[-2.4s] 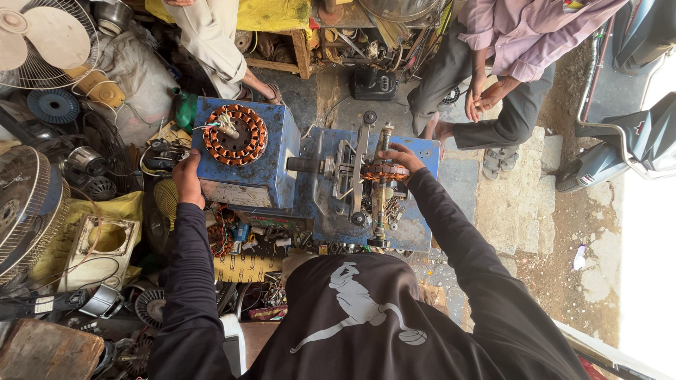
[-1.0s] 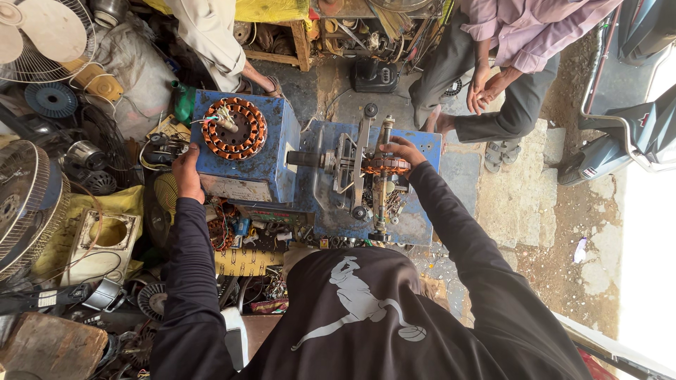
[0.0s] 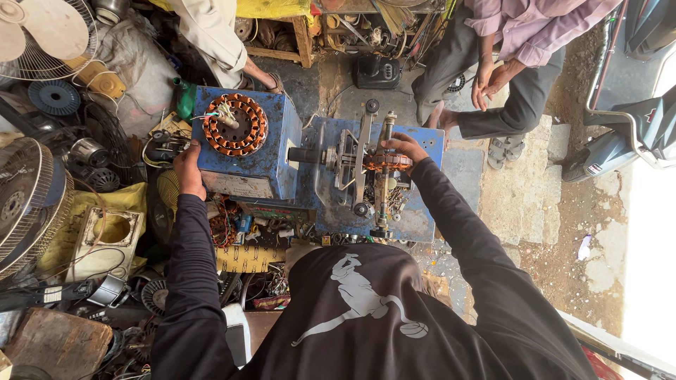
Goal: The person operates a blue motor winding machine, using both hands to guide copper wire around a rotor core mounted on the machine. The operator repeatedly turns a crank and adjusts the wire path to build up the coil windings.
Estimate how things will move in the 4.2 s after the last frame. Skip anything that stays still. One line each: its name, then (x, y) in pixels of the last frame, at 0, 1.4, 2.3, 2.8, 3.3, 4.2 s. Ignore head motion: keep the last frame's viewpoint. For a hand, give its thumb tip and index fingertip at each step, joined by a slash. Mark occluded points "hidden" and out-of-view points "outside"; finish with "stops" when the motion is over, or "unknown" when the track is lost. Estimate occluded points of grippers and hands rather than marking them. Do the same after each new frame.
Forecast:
copper-wound rotor core on long steel shaft: (388, 161) (387, 162) (388, 163) (388, 158) (401, 156) (414, 156)
left hand: (194, 141)/(196, 158) (195, 142)/(198, 157) (194, 143)/(198, 151) (182, 146)/(164, 145) (397, 118)/(394, 108) (400, 168)/(393, 167)
right hand: (385, 144)/(386, 133) (386, 144)/(387, 133) (396, 145)/(400, 137) (376, 177)/(393, 162) (402, 166)/(421, 147) (412, 176)/(418, 164)

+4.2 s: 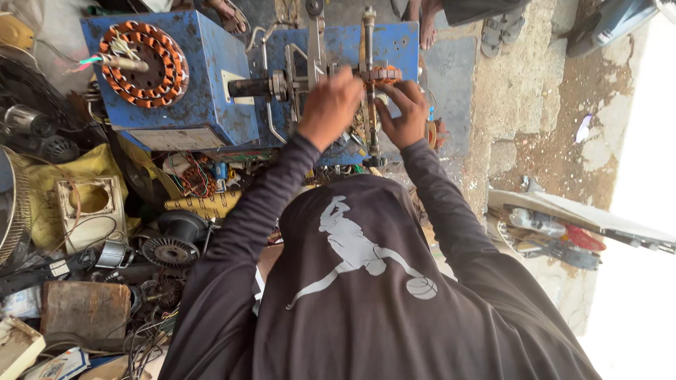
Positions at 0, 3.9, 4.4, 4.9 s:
copper-wound rotor core on long steel shaft: (377, 76) (361, 84) stops
left hand: (363, 94)/(355, 94) outside (155, 145)/(152, 143) (217, 166)/(212, 168)
right hand: (378, 102)/(382, 86) (375, 30)/(363, 53) (370, 39)/(364, 57) (363, 54)/(361, 57)

